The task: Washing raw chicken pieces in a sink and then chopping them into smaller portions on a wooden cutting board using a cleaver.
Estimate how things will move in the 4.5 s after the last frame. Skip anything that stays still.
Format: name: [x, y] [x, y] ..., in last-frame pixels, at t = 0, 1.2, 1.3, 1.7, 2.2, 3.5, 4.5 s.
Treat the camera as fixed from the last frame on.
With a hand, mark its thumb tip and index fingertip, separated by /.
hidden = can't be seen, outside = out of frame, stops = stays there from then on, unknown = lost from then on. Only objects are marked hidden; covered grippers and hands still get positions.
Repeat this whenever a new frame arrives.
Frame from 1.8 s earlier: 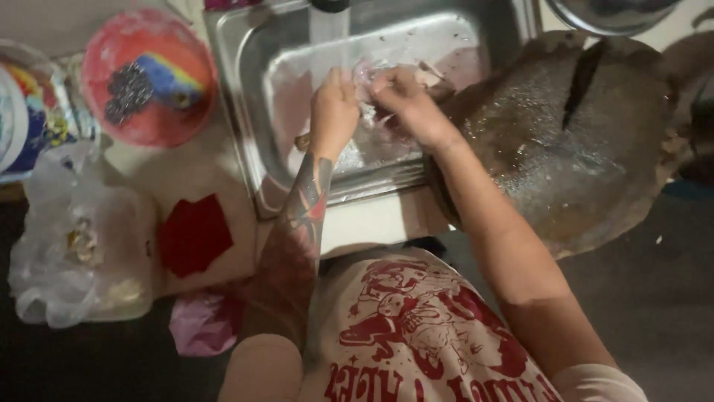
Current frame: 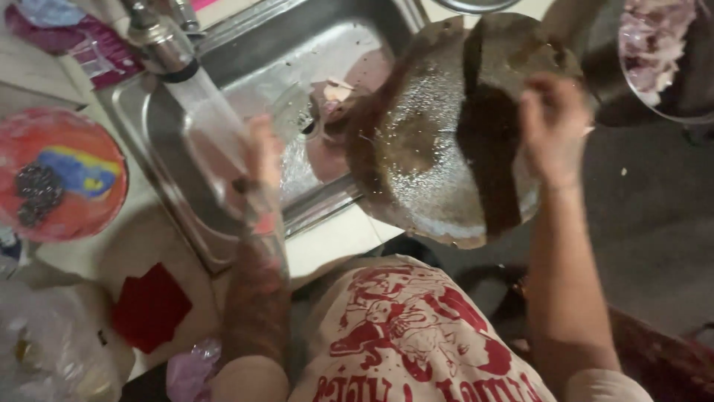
steel cleaver: [288, 114] [288, 114] [288, 114] [279, 122] [245, 129] [374, 111] [401, 115]
large raw chicken section: [335, 103] [284, 175] [279, 177] [282, 176] [329, 84] [461, 83] [455, 149]
right hand: [529, 91]/[532, 80] [284, 160]/[293, 151] [285, 180]/[278, 180] [260, 182]/[271, 183] [372, 97]/[349, 79] [496, 130]/[498, 127] [493, 149]/[496, 127]

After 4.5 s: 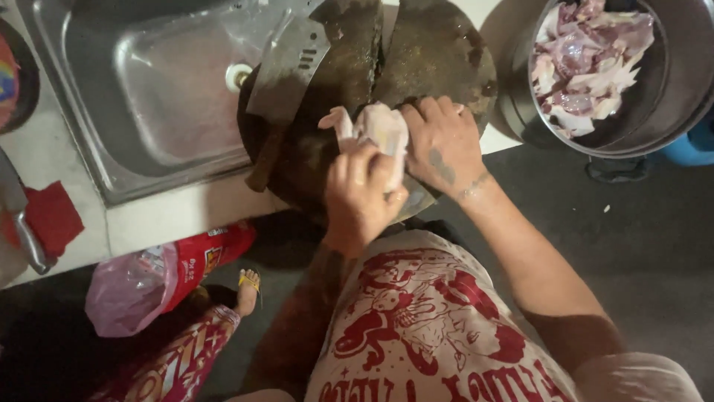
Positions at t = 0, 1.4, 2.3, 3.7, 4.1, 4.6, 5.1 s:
steel cleaver: [284, 78] [224, 79] [402, 51] [372, 49] [366, 91] [376, 69] [349, 112]
large raw chicken section: [374, 134] [354, 48] [362, 41] [350, 38] [353, 56] [367, 33] [349, 39]
left hand: [393, 180]/[389, 159] [238, 140]/[224, 130] [356, 126]/[359, 106] [365, 92]/[359, 84] [330, 147]/[328, 135] [341, 126]/[340, 112] [314, 162]/[312, 162]
right hand: [401, 142]/[408, 119] [390, 73]/[399, 44] [392, 83]/[406, 76] [402, 91]/[414, 105] [381, 103]/[404, 97] [388, 92]/[408, 102] [435, 74]/[440, 86]

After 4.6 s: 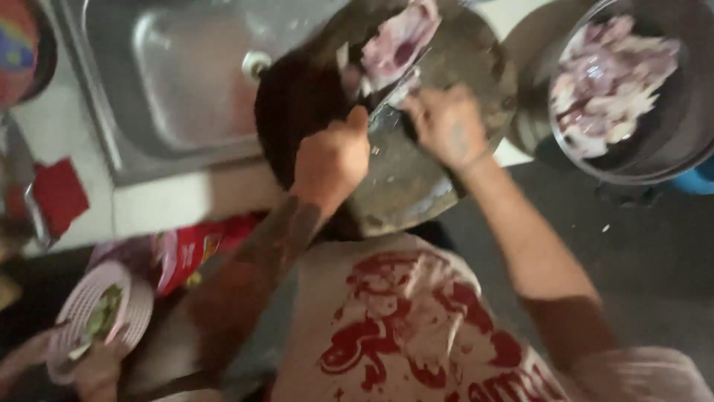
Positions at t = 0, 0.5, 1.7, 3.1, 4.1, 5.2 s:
steel cleaver: [398, 80] [367, 120] [452, 76] [426, 106] [444, 127] [471, 76]
large raw chicken section: [396, 47] [378, 54] stops
raw chicken wing: hidden [434, 105] [458, 108] [483, 111] [482, 101] [447, 109]
left hand: [358, 134]/[359, 120] [328, 166]/[327, 166] [419, 127]/[402, 128] [388, 154]/[380, 149] [409, 180]/[393, 188] [435, 135]/[430, 128]
right hand: [407, 104]/[426, 114] [455, 90]/[458, 102] [486, 102]/[465, 103] [492, 124]/[485, 112] [483, 112]/[483, 108] [454, 112]/[461, 117]

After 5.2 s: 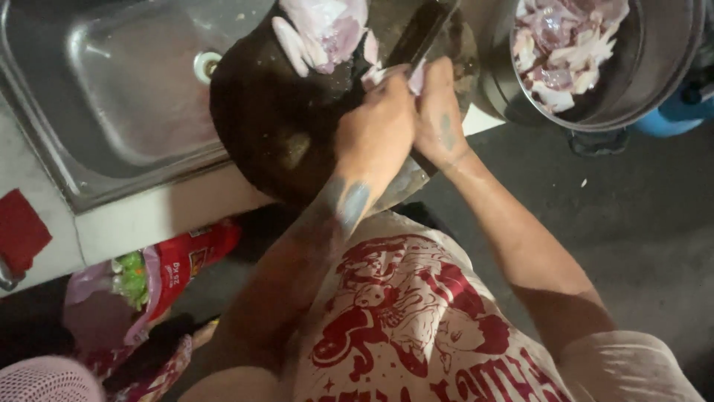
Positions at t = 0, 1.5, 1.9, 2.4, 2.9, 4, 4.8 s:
steel cleaver: [430, 39] [425, 45] [419, 40] [431, 44] [317, 51] [275, 85] [357, 125]
large raw chicken section: [324, 30] [324, 30] [324, 30] [324, 30] [324, 30] [324, 30] [328, 13]
raw chicken wing: [411, 78] [435, 59] [429, 62] [434, 69] outside hidden hidden
left hand: [402, 106]/[396, 99] [411, 91]/[394, 83] [394, 95]/[379, 94] [376, 106]/[383, 100] [303, 141]/[291, 138] [283, 160]/[273, 164] [298, 52]/[277, 6]
right hand: [418, 80]/[426, 84] [423, 63]/[439, 61] [428, 52]/[442, 49] [437, 67]/[438, 65] [389, 37]/[374, 14] [365, 63]/[384, 40] [425, 74]/[414, 59]

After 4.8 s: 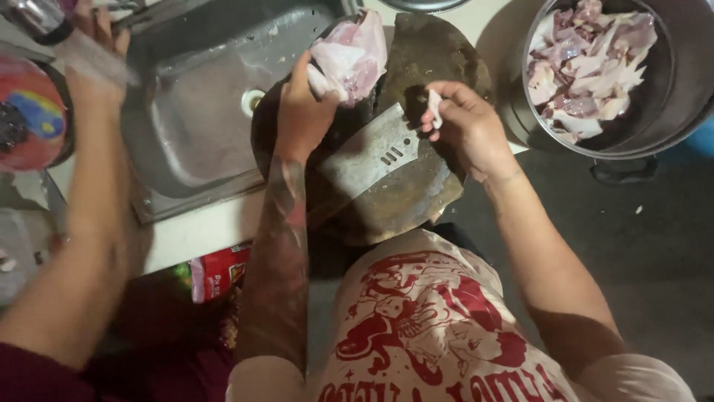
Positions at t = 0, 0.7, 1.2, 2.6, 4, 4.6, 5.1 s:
large raw chicken section: [349, 58] [430, 72] [428, 77] [424, 75] [406, 75] [415, 70] [406, 84]
left hand: [324, 90]/[308, 53] [438, 143]/[441, 132] [404, 123]/[393, 110] [327, 121]/[328, 117] [386, 123]/[391, 97] [357, 199]/[345, 172] [346, 190]/[336, 173]
right hand: [438, 106]/[427, 93] [457, 112]/[451, 108] [461, 115]/[463, 105] [414, 130]/[430, 114] [451, 97]/[463, 99] [461, 87]/[472, 82] [447, 95]/[454, 108]

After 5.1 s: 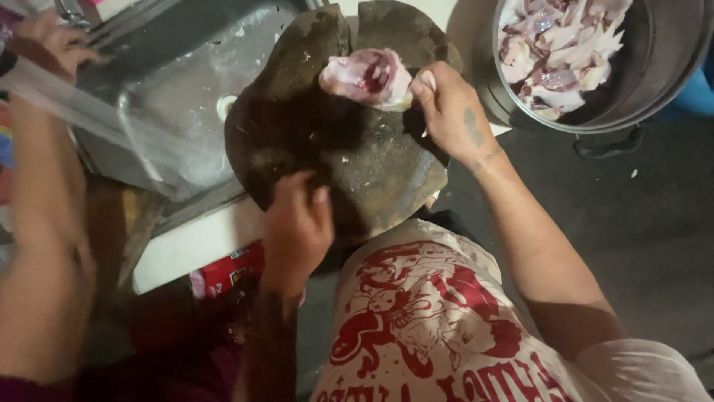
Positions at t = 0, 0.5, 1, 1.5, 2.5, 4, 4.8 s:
steel cleaver: [335, 145] [429, 91] [451, 60] [403, 60] [386, 100] [343, 96] [356, 88]
large raw chicken section: [368, 78] [367, 66] [365, 62] [374, 40] [358, 80] [364, 54] [367, 51]
left hand: [323, 192]/[311, 175] [365, 147]/[357, 157] [385, 115]/[385, 107] [375, 99]/[371, 98] [350, 140]/[340, 152] [336, 149]/[328, 148] [338, 141]/[335, 141]
right hand: [416, 83]/[426, 95] [425, 88]/[426, 80] [424, 92]/[428, 88] [428, 78]/[428, 76] [406, 89]/[430, 100] [421, 80]/[420, 76] [414, 101]/[417, 100]

